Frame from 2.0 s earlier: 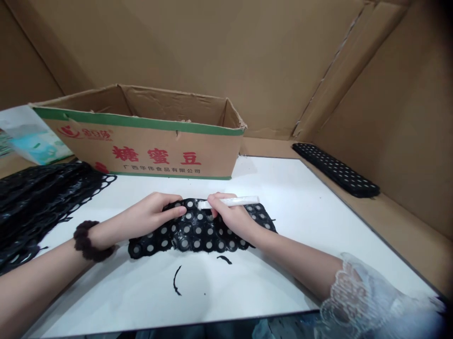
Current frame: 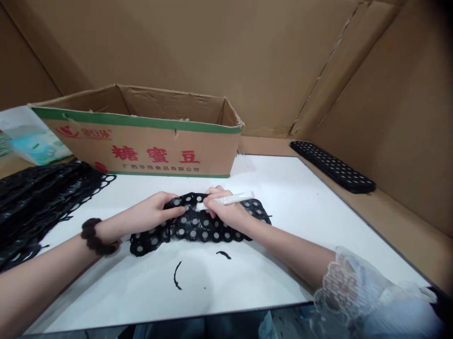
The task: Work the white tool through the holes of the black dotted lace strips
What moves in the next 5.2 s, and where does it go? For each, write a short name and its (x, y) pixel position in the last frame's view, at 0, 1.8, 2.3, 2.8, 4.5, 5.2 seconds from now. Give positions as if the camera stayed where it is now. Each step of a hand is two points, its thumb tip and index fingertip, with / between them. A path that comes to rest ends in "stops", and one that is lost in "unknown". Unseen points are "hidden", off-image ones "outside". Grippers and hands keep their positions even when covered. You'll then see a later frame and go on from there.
white pen-shaped tool: (226, 200) (216, 207) (224, 202) (226, 199) (218, 196) (212, 201)
left hand: (187, 209)/(179, 218) (189, 212)/(185, 216) (186, 231)/(189, 206) (186, 224)/(183, 219) (180, 219)/(181, 216) (183, 220)/(175, 225)
right hand: (204, 202)/(215, 217) (196, 201)/(208, 216) (206, 201)/(217, 211) (202, 202)/(205, 202) (203, 201)/(210, 203) (200, 207)/(204, 207)

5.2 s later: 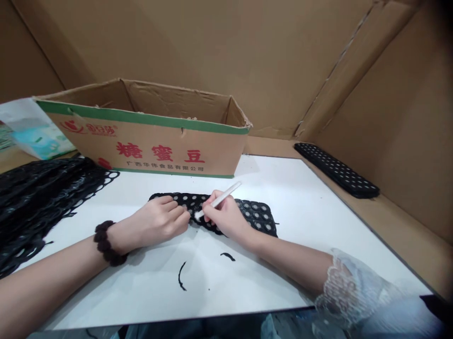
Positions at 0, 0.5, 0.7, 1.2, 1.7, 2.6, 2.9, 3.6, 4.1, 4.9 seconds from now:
white pen-shaped tool: (218, 201) (234, 197) (232, 200) (222, 205) (227, 201) (230, 204) (223, 214) (230, 201) (231, 201) (221, 208)
black dotted lace strip: (205, 215) (206, 214) (206, 213) (203, 212) (201, 213) (201, 225) (201, 227) (199, 221) stops
left hand: (188, 219)/(180, 224) (187, 225)/(191, 216) (190, 223)/(188, 224) (194, 216)/(185, 225) (193, 199)/(196, 187) (194, 202)/(185, 212) (196, 207)/(188, 215) (188, 196)/(179, 205) (187, 194)/(179, 203) (190, 207)/(182, 210)
right hand: (205, 207)/(209, 207) (217, 199)/(223, 203) (216, 204)/(222, 206) (206, 213)/(214, 215) (211, 205)/(218, 208) (216, 199)/(218, 213) (209, 206)/(215, 217) (216, 198)/(224, 215) (218, 198)/(229, 214) (207, 203)/(218, 218)

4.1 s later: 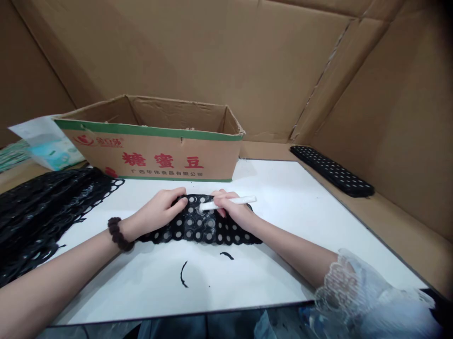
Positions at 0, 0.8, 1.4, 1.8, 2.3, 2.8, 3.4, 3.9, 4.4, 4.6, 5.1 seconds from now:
white pen-shaped tool: (228, 202) (218, 210) (224, 209) (224, 208) (225, 205) (226, 206) (222, 208) (224, 208) (221, 213) (222, 211) (218, 209)
left hand: (187, 198)/(179, 206) (190, 210)/(182, 213) (190, 206)/(181, 211) (190, 206)/(185, 212) (191, 208)/(191, 212) (190, 210)/(193, 212) (188, 203)/(179, 206) (184, 225)/(180, 226) (185, 217)/(182, 221) (187, 216)/(178, 226) (191, 212)/(192, 217)
right hand: (215, 200)/(226, 215) (205, 206)/(216, 219) (211, 208)/(221, 222) (210, 206)/(219, 223) (213, 205)/(222, 221) (213, 206)/(223, 221) (208, 204)/(217, 219) (210, 210)/(221, 224) (208, 213)/(215, 226) (207, 212)/(214, 226) (206, 206)/(213, 220)

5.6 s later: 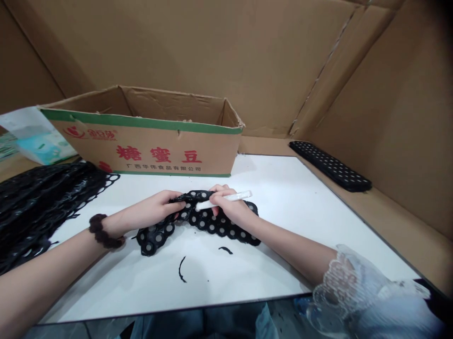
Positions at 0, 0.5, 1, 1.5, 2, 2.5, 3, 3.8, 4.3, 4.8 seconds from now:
white pen-shaped tool: (224, 200) (223, 200) (223, 202) (217, 206) (219, 204) (221, 202) (221, 200) (218, 204) stops

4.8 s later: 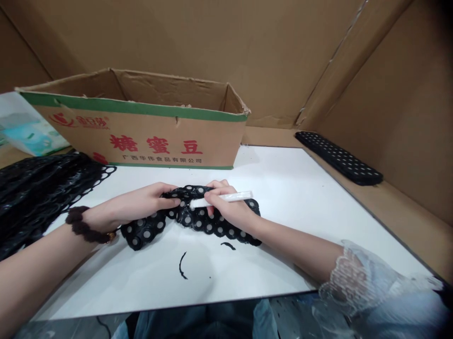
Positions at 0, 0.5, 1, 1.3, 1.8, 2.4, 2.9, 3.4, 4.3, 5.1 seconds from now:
white pen-shaped tool: (222, 199) (219, 203) (218, 204) (220, 202) (230, 195) (229, 196) (229, 196) (220, 210) (228, 194) (234, 189)
black dotted lace strip: (190, 210) (190, 210) (190, 210) (191, 210) (188, 213) (189, 215) (188, 219) (189, 229) (190, 221) (194, 213)
left hand: (186, 200)/(188, 201) (190, 200)/(191, 204) (187, 200)/(189, 205) (187, 200)/(190, 205) (179, 202)/(181, 201) (173, 208)/(186, 203) (172, 205)/(186, 203) (191, 207)/(182, 218) (190, 198)/(187, 206) (186, 195)/(183, 196)
right hand: (206, 195)/(213, 215) (204, 197)/(210, 218) (204, 199)/(209, 219) (205, 199)/(211, 220) (216, 187)/(222, 210) (216, 190)/(210, 206) (214, 191)/(211, 207) (200, 205)/(205, 218) (213, 189)/(218, 210) (218, 185)/(228, 201)

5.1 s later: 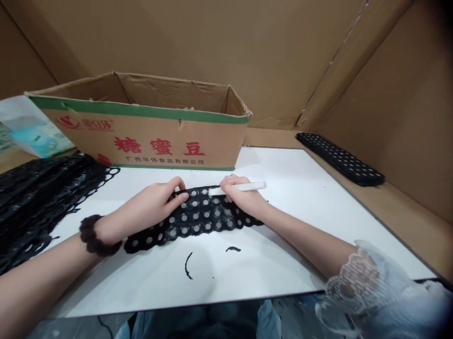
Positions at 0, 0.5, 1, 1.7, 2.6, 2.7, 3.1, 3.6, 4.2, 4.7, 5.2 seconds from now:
white pen-shaped tool: (237, 188) (240, 185) (236, 193) (228, 196) (233, 194) (233, 195) (229, 196) (230, 197) (251, 184) stops
black dotted lace strip: (197, 213) (200, 212) (200, 215) (198, 214) (199, 212) (199, 212) (197, 209) (191, 209) (221, 206) (225, 203) (224, 202)
left hand: (189, 195)/(186, 196) (185, 193)/(185, 194) (204, 208)/(193, 210) (201, 207)/(190, 212) (198, 204)/(192, 209) (198, 204)/(192, 210) (199, 202)/(187, 207) unknown
right hand: (221, 185)/(231, 200) (225, 182)/(236, 197) (223, 193)/(234, 206) (212, 194)/(219, 212) (218, 191)/(222, 210) (217, 191)/(222, 210) (212, 192)/(221, 209) (218, 194)/(225, 208) (236, 183)/(238, 183) (241, 182)/(240, 189) (245, 189)/(249, 184)

